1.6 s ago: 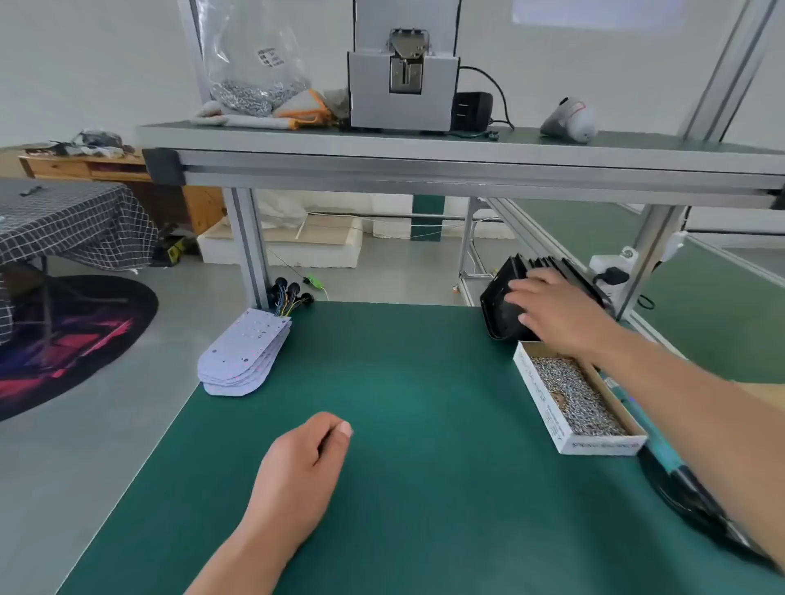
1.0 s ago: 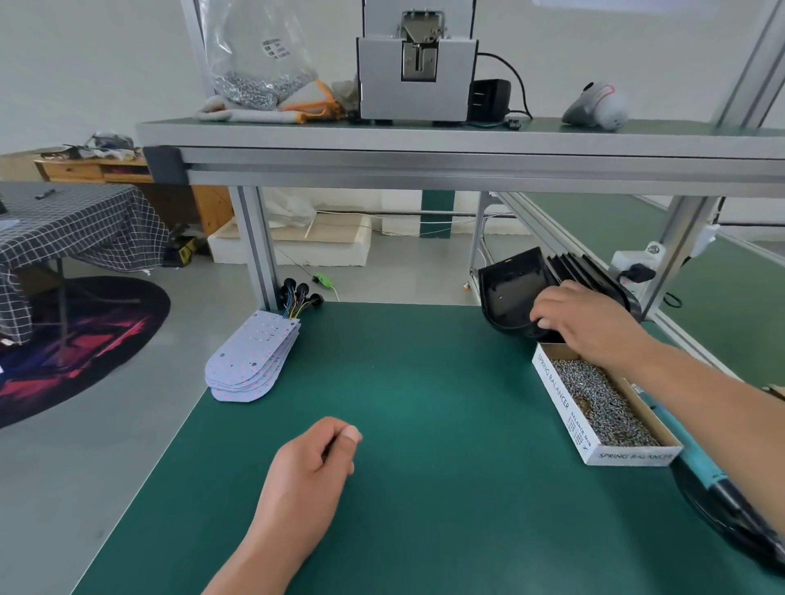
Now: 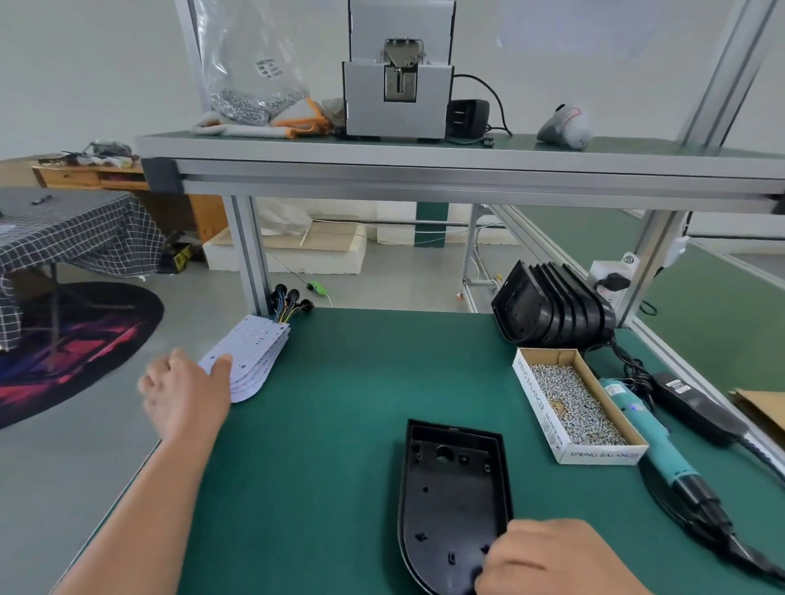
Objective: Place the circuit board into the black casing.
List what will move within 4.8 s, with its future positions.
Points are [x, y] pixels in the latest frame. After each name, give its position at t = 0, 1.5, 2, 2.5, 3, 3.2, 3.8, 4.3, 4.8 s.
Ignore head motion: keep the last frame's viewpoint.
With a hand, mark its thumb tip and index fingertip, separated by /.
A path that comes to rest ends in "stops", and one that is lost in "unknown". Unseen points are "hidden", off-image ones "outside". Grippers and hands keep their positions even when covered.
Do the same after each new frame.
white circuit board with cable: [247, 348] [355, 451] [373, 467] [349, 395] [338, 401] [318, 382] [317, 367] [380, 406] [408, 412]
left hand: [221, 361]/[186, 367] [317, 486]/[347, 436] [331, 480]/[350, 457] [334, 419]/[350, 396] [346, 419]/[357, 427] [335, 408]/[342, 407] [322, 389]/[338, 399] [366, 419]/[385, 412] [395, 425]/[416, 410]
right hand: [500, 593]/[499, 594] [432, 386]/[427, 344] [374, 348]/[367, 344] [436, 414]/[440, 424] [404, 382]/[383, 366] [406, 408]/[368, 399] [451, 382]/[450, 378] [529, 366]/[520, 368] [480, 405]/[476, 408]

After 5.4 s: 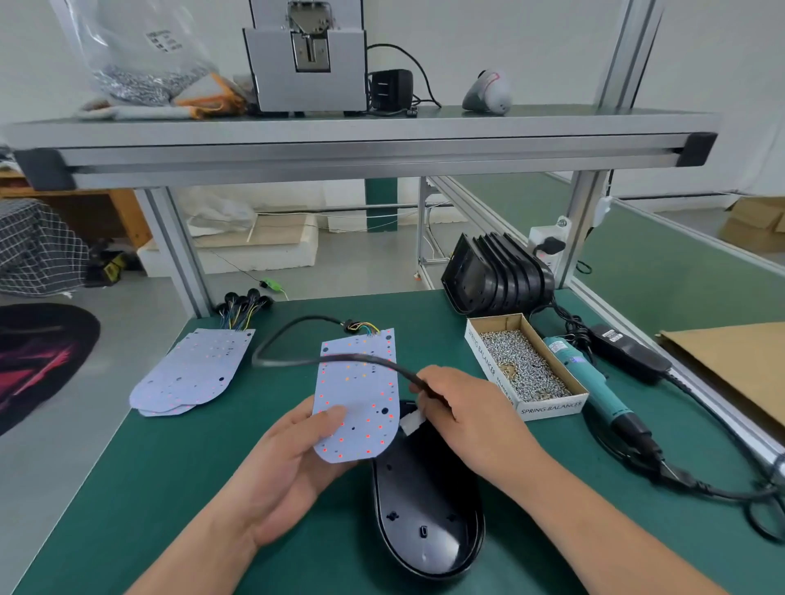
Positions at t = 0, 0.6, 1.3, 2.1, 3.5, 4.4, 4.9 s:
black plastic casing: [428, 491] [424, 492] [412, 497] [409, 499] [393, 461] [441, 406] [428, 409]
white circuit board with cable: [357, 395] [358, 391] [387, 403] [394, 407] [418, 431] [469, 392] [456, 401]
left hand: [346, 413]/[369, 396] [345, 410]/[374, 394] [377, 417]/[390, 385] [381, 421]/[397, 382] [327, 393]/[352, 364] [335, 406]/[313, 424] [283, 366]/[275, 414]
right hand: [422, 400]/[419, 399] [401, 408]/[416, 417] [410, 412]/[412, 416] [434, 366]/[433, 383] [429, 390]/[415, 371] [479, 357]/[466, 329] [456, 372]/[444, 350]

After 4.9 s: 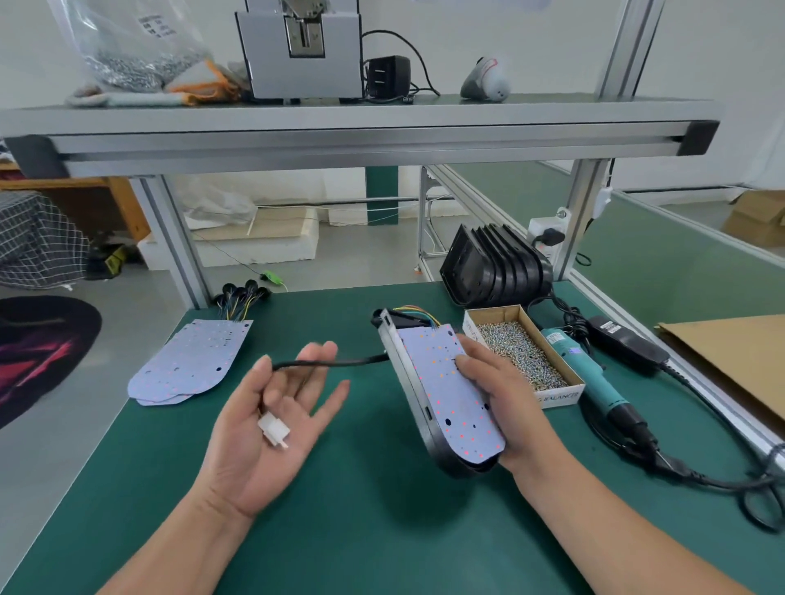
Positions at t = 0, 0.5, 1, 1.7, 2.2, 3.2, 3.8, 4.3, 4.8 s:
black plastic casing: [423, 399] [391, 450] [407, 431] [405, 435] [433, 408] [395, 439] [397, 416] [414, 444] [400, 408]
white circuit board with cable: [451, 391] [424, 427] [449, 401] [441, 412] [474, 390] [438, 419] [447, 401] [429, 450] [456, 427]
left hand: [278, 355]/[270, 402] [372, 440]/[385, 416] [343, 411]/[349, 415] [366, 422]/[387, 391] [370, 404]/[377, 436] [371, 408]/[394, 394] [346, 402]/[367, 418] [334, 407]/[375, 380] [339, 394]/[344, 400]
right hand: [452, 362]/[440, 341] [430, 382]/[412, 367] [470, 363]/[464, 356] [451, 371]/[437, 353] [489, 352]/[474, 334] [447, 380]/[434, 370] [466, 358]/[451, 323] [357, 340]/[362, 275] [404, 329]/[382, 320]

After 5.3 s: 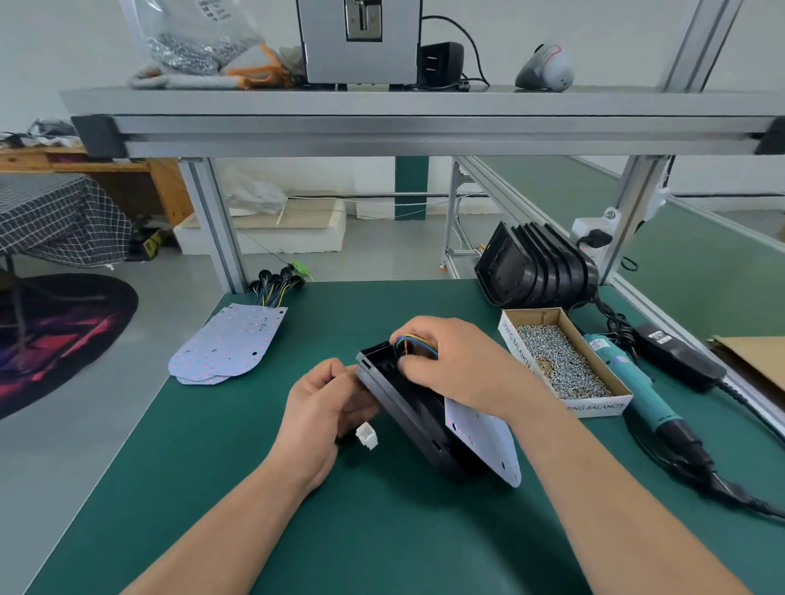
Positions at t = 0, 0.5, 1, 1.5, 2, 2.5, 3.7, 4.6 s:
black plastic casing: [420, 415] [408, 413] [411, 400] [406, 407] [410, 406] [407, 406] [415, 407] [430, 405]
white circuit board with cable: [483, 438] [465, 438] [474, 427] [456, 436] [458, 433] [461, 438] [478, 431] [494, 439]
left hand: [368, 384]/[339, 394] [352, 396]/[365, 376] [376, 389]/[377, 374] [375, 397]/[383, 360] [377, 387]/[380, 352] [377, 381]/[381, 357] [383, 390]/[384, 361] [364, 396]/[383, 396]
right hand: [406, 360]/[391, 350] [384, 355]/[391, 366] [393, 358]/[410, 365] [387, 374]/[395, 377] [383, 367]/[390, 375] [384, 367]/[390, 372] [410, 355]/[400, 356] [463, 351]/[450, 362]

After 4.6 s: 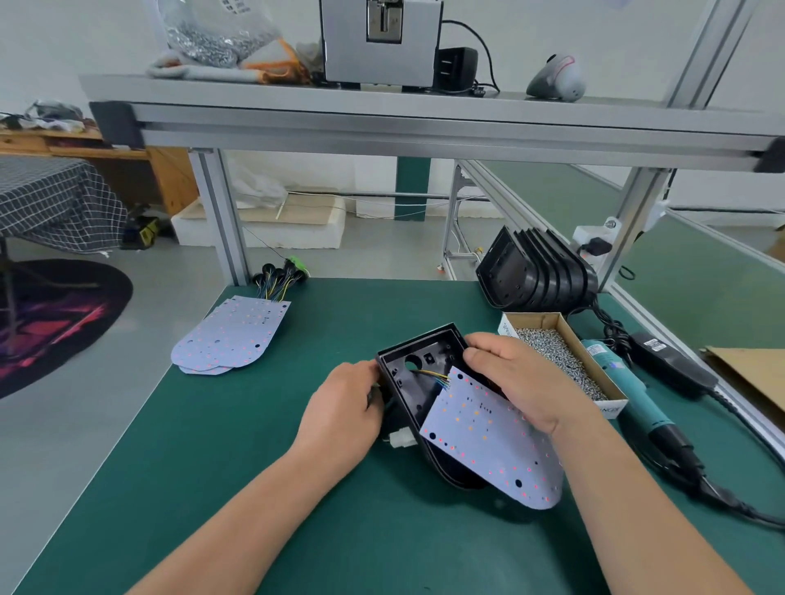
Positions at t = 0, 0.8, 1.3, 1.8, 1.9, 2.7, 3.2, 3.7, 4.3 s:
black plastic casing: [432, 402] [423, 387] [421, 400] [448, 414] [447, 412] [480, 419] [475, 419] [468, 421] [450, 432]
white circuit board with cable: [493, 438] [464, 444] [458, 419] [449, 414] [447, 412] [480, 421] [474, 420] [466, 422] [449, 433]
left hand: [367, 391]/[386, 392] [389, 370]/[396, 368] [394, 384]/[407, 349] [401, 387]/[409, 349] [402, 384]/[405, 347] [373, 390]/[397, 374] [388, 383]/[391, 357] [418, 379]/[431, 376] [418, 385]/[417, 368]
right hand: [466, 351]/[452, 361] [454, 355]/[449, 309] [455, 363]/[465, 353] [442, 358]/[449, 345] [441, 359]/[444, 336] [480, 357]/[475, 334] [475, 357]/[474, 337] [469, 358]/[469, 335] [451, 372]/[450, 347]

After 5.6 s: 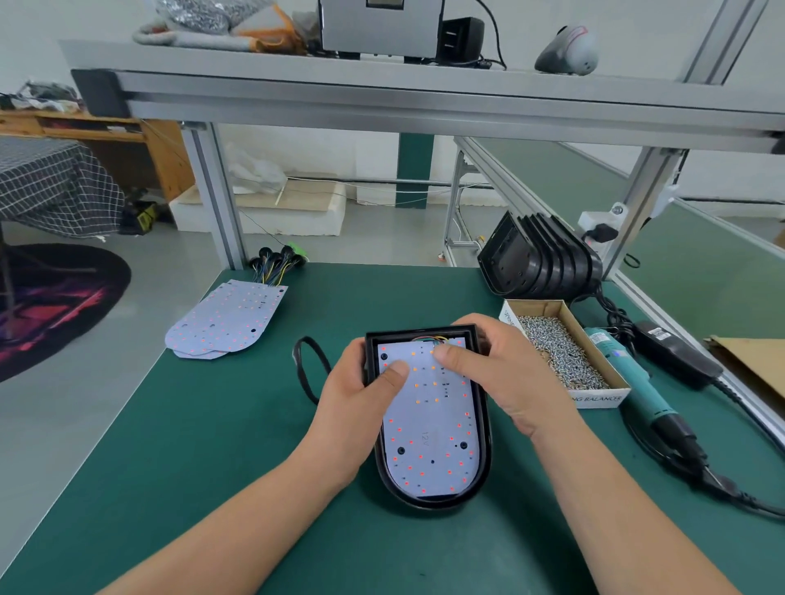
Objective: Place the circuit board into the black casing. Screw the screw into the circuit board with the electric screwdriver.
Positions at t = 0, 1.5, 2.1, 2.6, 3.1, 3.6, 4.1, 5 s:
black plastic casing: [428, 416] [441, 418] [467, 438] [458, 449] stops
white circuit board with cable: [428, 416] [440, 420] [463, 441] [458, 454] [464, 459] stops
teal electric screwdriver: [643, 390] [643, 390] [643, 390] [643, 390] [643, 390] [636, 380] [684, 370] [696, 355]
left hand: [399, 362]/[403, 346] [407, 380]/[418, 359] [402, 361]/[428, 359] [384, 382]/[398, 359] [395, 376]/[403, 346] [516, 348]/[518, 349] [570, 373]/[564, 363] [566, 347]/[576, 352]
right hand: [437, 350]/[442, 346] [431, 353]/[442, 335] [441, 374]/[473, 372] [432, 394]/[450, 389] [485, 373]/[485, 350] [638, 408]/[645, 364] [695, 389]/[658, 361] [710, 367]/[661, 344]

